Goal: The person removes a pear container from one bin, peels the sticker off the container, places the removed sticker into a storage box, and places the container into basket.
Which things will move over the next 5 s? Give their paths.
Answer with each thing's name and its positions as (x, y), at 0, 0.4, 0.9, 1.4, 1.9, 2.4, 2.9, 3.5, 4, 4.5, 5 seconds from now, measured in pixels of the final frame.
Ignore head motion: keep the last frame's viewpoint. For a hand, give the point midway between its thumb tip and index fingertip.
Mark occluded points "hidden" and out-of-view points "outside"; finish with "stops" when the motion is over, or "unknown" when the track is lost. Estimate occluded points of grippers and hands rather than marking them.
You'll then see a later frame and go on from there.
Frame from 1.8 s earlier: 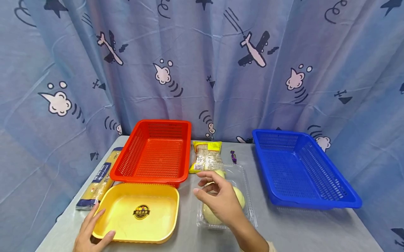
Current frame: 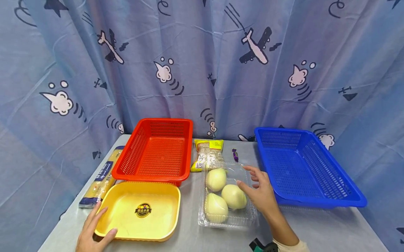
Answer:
left hand: (121, 214) (121, 214) (121, 214) (121, 214) (119, 214) (115, 208) (126, 200) (138, 191) (151, 189) (170, 184) (188, 182)
right hand: (247, 174) (247, 176) (247, 177) (248, 178) (247, 181) stops

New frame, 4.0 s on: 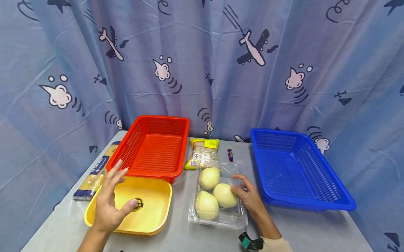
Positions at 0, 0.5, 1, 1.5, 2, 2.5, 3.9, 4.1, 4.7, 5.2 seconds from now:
clear plastic container of pears: (218, 195) (218, 194) (218, 195) (219, 194) (219, 195) (219, 194) (220, 190) (218, 187) (210, 172) (195, 158)
left hand: (141, 184) (160, 180) (179, 178) (199, 177) (211, 176) (212, 177) (216, 176) (215, 173) (206, 159) (189, 146)
right hand: (239, 181) (239, 182) (239, 181) (239, 182) (239, 182) (239, 182) (241, 178) (241, 175) (234, 162) (218, 148)

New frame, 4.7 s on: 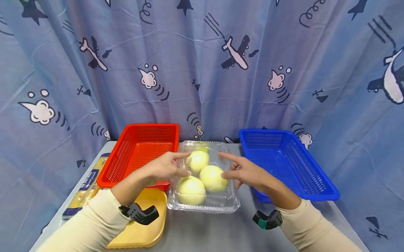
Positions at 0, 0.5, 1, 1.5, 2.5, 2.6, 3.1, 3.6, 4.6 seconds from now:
clear plastic container of pears: (203, 176) (188, 163) (168, 152) (152, 145) (144, 150) (144, 152) (144, 156) (145, 158) (145, 161)
left hand: (198, 164) (181, 153) (162, 142) (147, 137) (138, 145) (138, 146) (138, 150) (139, 155) (140, 158)
right hand: (226, 164) (209, 152) (190, 141) (173, 136) (160, 145) (160, 146) (159, 151) (161, 154) (163, 157)

